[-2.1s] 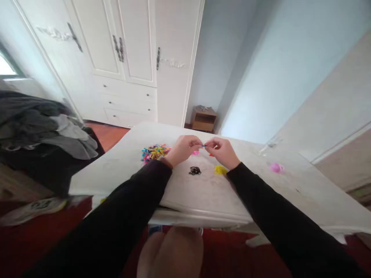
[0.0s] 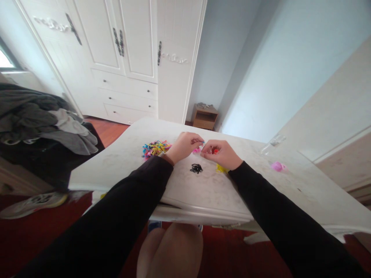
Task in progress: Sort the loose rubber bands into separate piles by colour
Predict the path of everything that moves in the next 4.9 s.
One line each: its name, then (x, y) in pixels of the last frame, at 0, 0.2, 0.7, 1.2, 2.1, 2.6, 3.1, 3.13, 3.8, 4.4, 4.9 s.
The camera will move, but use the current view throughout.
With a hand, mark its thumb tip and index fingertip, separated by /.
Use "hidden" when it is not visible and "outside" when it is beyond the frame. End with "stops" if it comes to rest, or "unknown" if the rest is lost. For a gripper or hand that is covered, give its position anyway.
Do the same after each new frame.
red rubber band: hidden hidden hidden hidden (203, 143) (203, 144) (204, 143) (204, 143) (205, 144) (212, 141) (220, 149)
left hand: (201, 144)/(204, 145) (200, 143)/(204, 145) (201, 143)/(204, 143) (196, 139)/(197, 134) (202, 144)/(203, 138) (203, 147)/(202, 141) (202, 145)/(203, 140) (202, 145)/(203, 140) (205, 147)/(204, 147) stops
right hand: (201, 154)/(203, 155) (204, 148)/(204, 147) (206, 145)/(204, 143) (204, 144)/(203, 140) (202, 145)/(203, 147) (204, 145)/(207, 148) (203, 144)/(206, 147) (204, 144)/(207, 147) (206, 144)/(207, 147) (222, 137)/(222, 139) (223, 150)/(224, 153)

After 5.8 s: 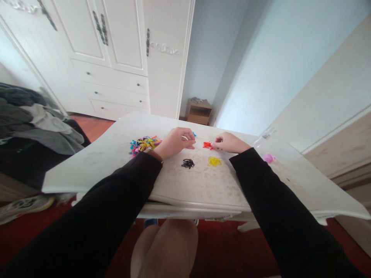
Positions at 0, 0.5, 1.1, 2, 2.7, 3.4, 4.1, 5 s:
left hand: (197, 144)/(194, 143) (191, 135)/(192, 136) (195, 144)/(194, 134) (193, 141)/(194, 132) (179, 126)/(180, 119) (150, 145)/(151, 145) (146, 141)/(147, 145) (139, 139)/(141, 139)
right hand: (212, 146)/(216, 149) (209, 149)/(202, 144) (202, 141)/(201, 141) (215, 139)/(216, 142) (212, 140)/(212, 143) (214, 137)/(213, 141) (212, 140)/(213, 143) (211, 142)/(211, 145)

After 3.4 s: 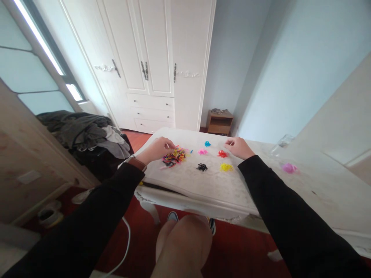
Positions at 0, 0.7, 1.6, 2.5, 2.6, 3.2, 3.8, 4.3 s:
left hand: (174, 151)/(175, 151) (171, 149)/(172, 151) (167, 147)/(168, 147) (162, 159)/(160, 160) (160, 158)/(159, 159) (165, 168)/(165, 165) (168, 167)/(169, 165) (167, 161)/(169, 157)

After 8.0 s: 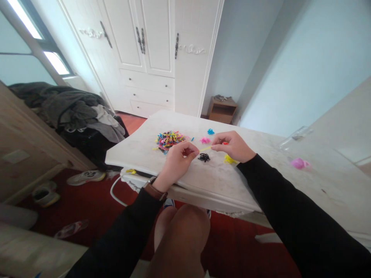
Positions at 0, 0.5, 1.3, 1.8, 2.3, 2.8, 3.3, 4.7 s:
yellow rubber band: (205, 149) (218, 140) hidden hidden hidden hidden hidden hidden
left hand: (198, 152)/(199, 155) (198, 152)/(197, 153) (202, 156)/(199, 154) (206, 160)/(202, 154) (204, 157)/(201, 155) (207, 160)/(210, 151) (205, 154)/(206, 156) (200, 156)/(197, 161)
right hand: (210, 147)/(214, 149) (217, 141)/(220, 143) (229, 149)/(228, 149) (207, 160)/(207, 159) (215, 147)/(215, 149) (217, 143)/(217, 145) (210, 152)/(211, 154) (219, 141)/(221, 143)

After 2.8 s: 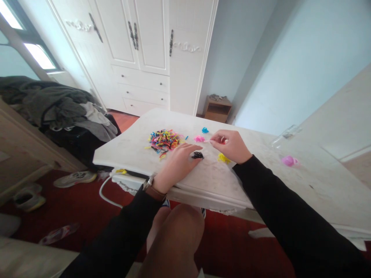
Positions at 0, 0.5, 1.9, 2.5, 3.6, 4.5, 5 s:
left hand: (200, 159)/(204, 150) (199, 153)/(200, 154) (193, 154)/(190, 160) (195, 161)/(193, 166) stops
right hand: (211, 142)/(211, 144) (204, 150)/(204, 152) (213, 139)/(215, 141) (200, 132)/(198, 132) (187, 141)/(185, 140) (185, 139)/(184, 140) (185, 138)/(182, 139)

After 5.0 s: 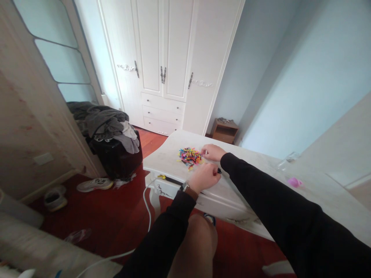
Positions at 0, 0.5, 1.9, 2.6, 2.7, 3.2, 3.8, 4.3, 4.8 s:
pink rubber band: hidden hidden hidden (198, 147) (199, 146) (211, 157) (210, 157) (216, 156) hidden
left hand: (215, 175)/(216, 178) (215, 174)/(214, 178) (216, 176)/(216, 179) (216, 176)/(216, 179) (216, 176)/(216, 180) (214, 156)/(210, 156) (214, 158)/(212, 159) (210, 158)/(209, 160) (209, 157)/(209, 160)
right hand: (205, 155)/(202, 156) (207, 153)/(206, 155) (206, 156)/(204, 158) (198, 149)/(197, 150) (200, 148)/(200, 149) (209, 158)/(211, 156) (210, 159)/(211, 157) (218, 154)/(219, 154) (219, 154)/(220, 154)

